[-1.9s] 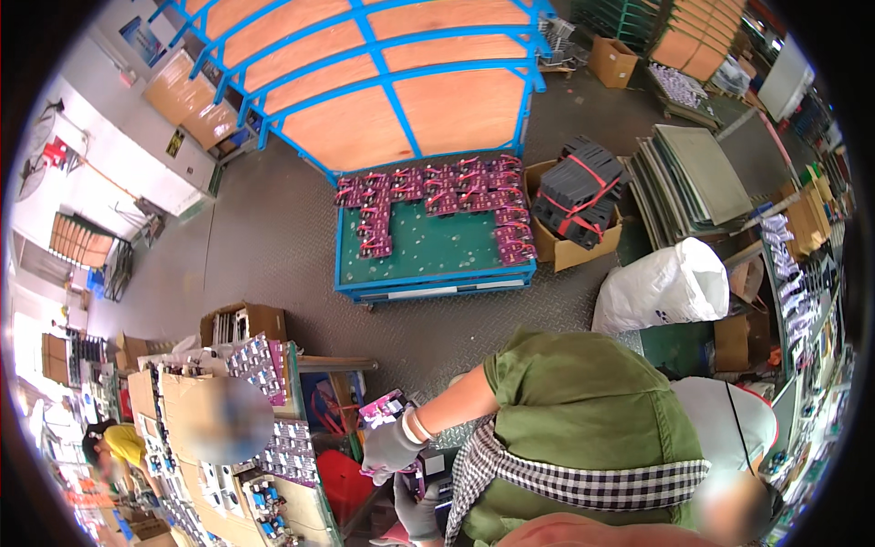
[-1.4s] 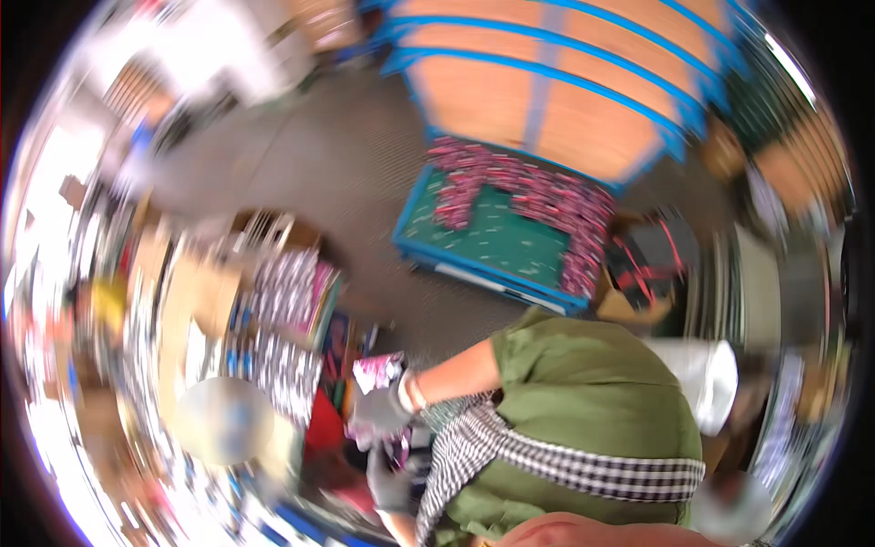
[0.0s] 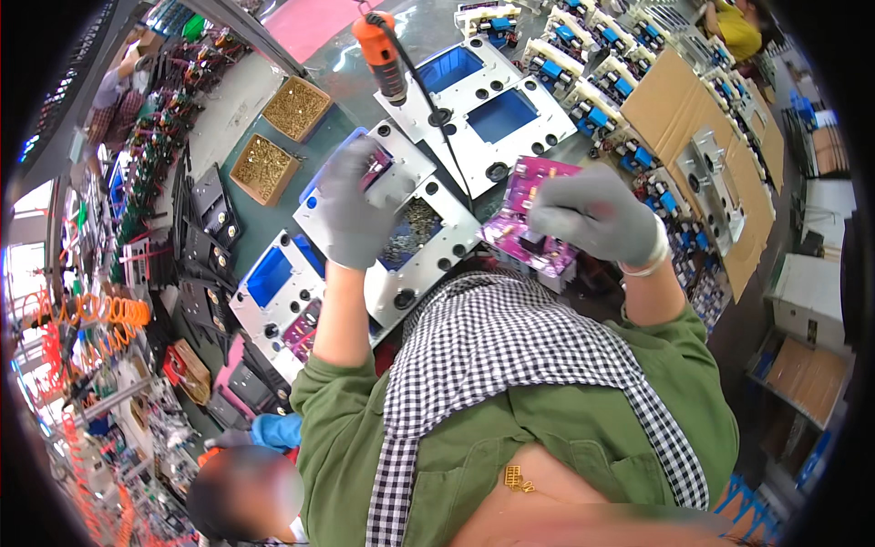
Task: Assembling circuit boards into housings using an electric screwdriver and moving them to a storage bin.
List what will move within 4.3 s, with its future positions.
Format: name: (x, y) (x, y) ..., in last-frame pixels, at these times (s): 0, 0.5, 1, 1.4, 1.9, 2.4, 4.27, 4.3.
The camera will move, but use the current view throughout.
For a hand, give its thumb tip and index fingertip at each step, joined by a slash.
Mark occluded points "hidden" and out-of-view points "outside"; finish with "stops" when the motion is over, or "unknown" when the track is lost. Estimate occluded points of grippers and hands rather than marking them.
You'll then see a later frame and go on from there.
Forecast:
purple circuit board: (526, 242) (536, 249) (429, 210) (408, 222) (417, 220) stops
purple circuit board: (537, 187) (473, 230) (559, 154) (580, 167) (592, 88) (580, 81) hidden hidden
left hand: (411, 180)/(379, 142) (535, 304)/(526, 248) (435, 238)/(402, 194) (425, 248)/(378, 202) (569, 123)/(547, 77) (553, 114)/(538, 69) (643, 163)/(642, 147) (637, 168)/(638, 153)
right hand: (539, 222)/(543, 218) (492, 167)/(490, 174) (584, 100)/(564, 71) (602, 118)/(579, 91) (630, 49)/(621, 34) (582, 105)/(577, 103) (673, 219)/(667, 218) (672, 222)/(665, 222)

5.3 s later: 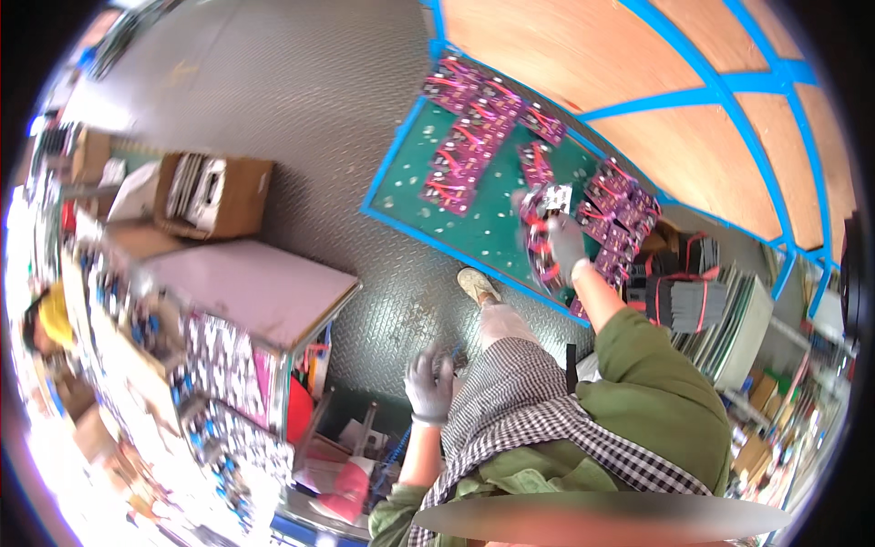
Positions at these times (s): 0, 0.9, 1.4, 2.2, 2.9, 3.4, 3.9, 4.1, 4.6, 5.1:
purple circuit board: (544, 260) (418, 279) (271, 307) (225, 138) stops
purple circuit board: (540, 235) (401, 281) (394, 271) (240, 472) (199, 409) (195, 373) (219, 360) (221, 357) stops
purple circuit board: (537, 209) (359, 255) (377, 254) (225, 418) (193, 381) (185, 353) (208, 342) stops
orange electric screwdriver: (153, 165) (153, 165) (153, 165) (153, 165) (153, 165) (153, 165) (153, 165) (153, 165) (153, 165) (145, 148)
left hand: (446, 361)/(435, 344) (425, 353)/(343, 318) (279, 308)/(254, 317) (232, 514)/(185, 452) (204, 452)/(198, 439) (198, 408)/(176, 405) (216, 394)/(186, 384) (219, 394)/(190, 378) (155, 310)/(150, 308) (180, 288)/(180, 286)
right hand: (549, 219)/(549, 226) (343, 296)/(337, 288) (324, 266)/(312, 268) (194, 523)/(189, 520) (155, 459)/(153, 454) (148, 413)/(147, 406) (201, 359)/(196, 343) (207, 356)/(204, 338) (103, 282)/(89, 279) (109, 217)/(101, 192)

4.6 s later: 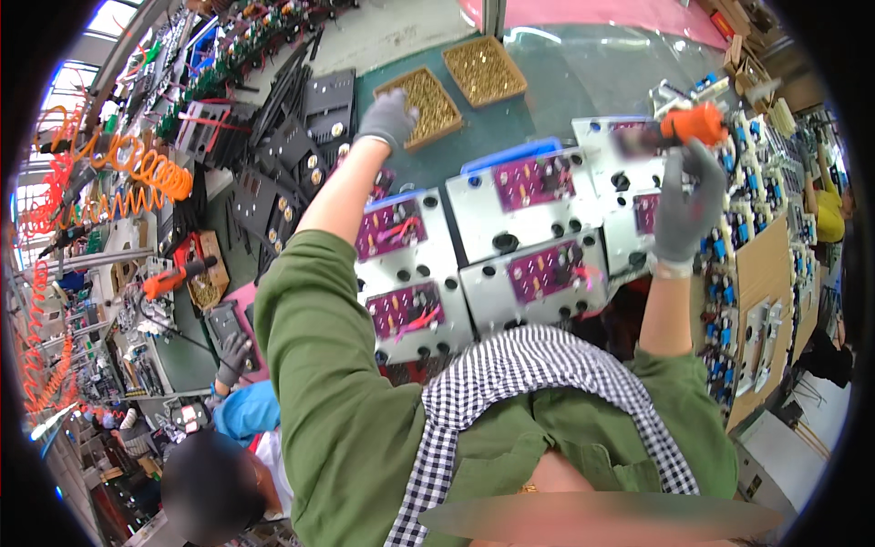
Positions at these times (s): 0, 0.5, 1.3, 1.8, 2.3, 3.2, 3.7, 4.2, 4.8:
orange electric screwdriver: (677, 130) (704, 144) (637, 294) (544, 432) (534, 400) (568, 224) (551, 254) (516, 279) (486, 362)
left hand: (415, 107)/(401, 92) (434, 121)/(430, 117) (330, 332)/(341, 321) (404, 440)/(423, 426) (391, 410)/(413, 402) (440, 335)/(449, 320) (414, 357)/(419, 342) (401, 380)/(411, 375) (384, 383)/(407, 380)
right hand: (672, 157)/(691, 142) (680, 120)/(700, 109) (605, 392)/(572, 339) (496, 542)/(464, 513) (479, 505)/(444, 480) (513, 262)/(531, 218) (480, 298)/(497, 269) (443, 337)/(449, 339) (402, 426)/(400, 422)

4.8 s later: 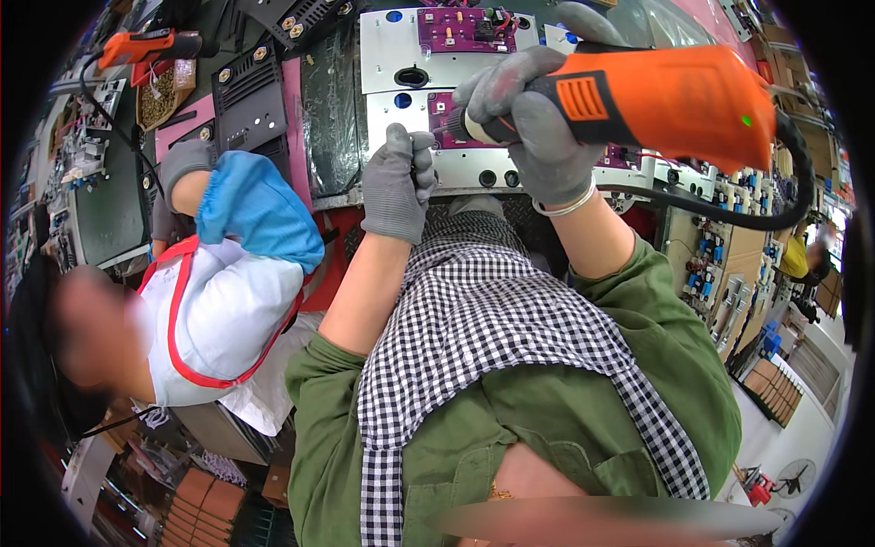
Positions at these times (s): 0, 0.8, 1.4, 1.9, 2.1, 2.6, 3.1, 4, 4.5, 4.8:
orange electric screwdriver: (615, 103) (565, 75) (511, 63) (487, 15) (493, 81) (515, 107) (533, 86) (593, 94) (594, 89) (550, 101)
left hand: (394, 125)/(428, 138) (374, 143)/(402, 136) (357, 155)/(374, 144) (346, 153)/(365, 152) (351, 151)/(367, 144) (332, 164)/(358, 163) (349, 171)/(363, 167) (360, 141)/(382, 142) (369, 143)/(389, 138) (386, 155)/(405, 144)
right hand: (499, 94)/(495, 89) (470, 63)/(464, 68) (424, 63)/(445, 30) (403, 43)/(426, 12) (411, 92)/(399, 88) (439, 118)/(401, 122) (472, 82)/(439, 95) (527, 85)/(491, 79) (535, 76)/(497, 81) (463, 106)/(498, 44)

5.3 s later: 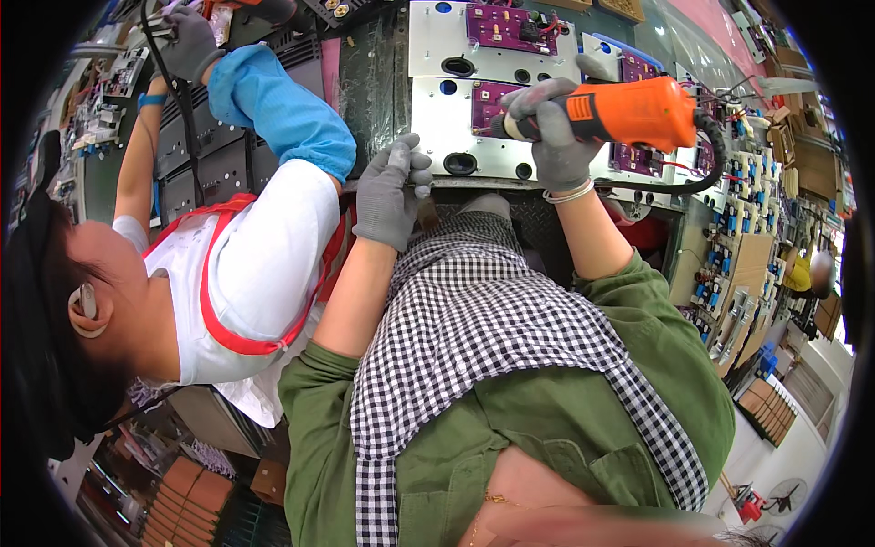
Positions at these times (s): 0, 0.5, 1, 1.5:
orange electric screwdriver: (604, 112) (563, 148) (635, 125) (711, 160)
left hand: (399, 145)/(415, 139) (406, 149)/(418, 145) (433, 142)/(444, 145) (500, 137)/(513, 160)
right hand: (534, 101)/(575, 59) (482, 132)/(474, 121) (568, 106)/(568, 99) (661, 140)/(663, 120)

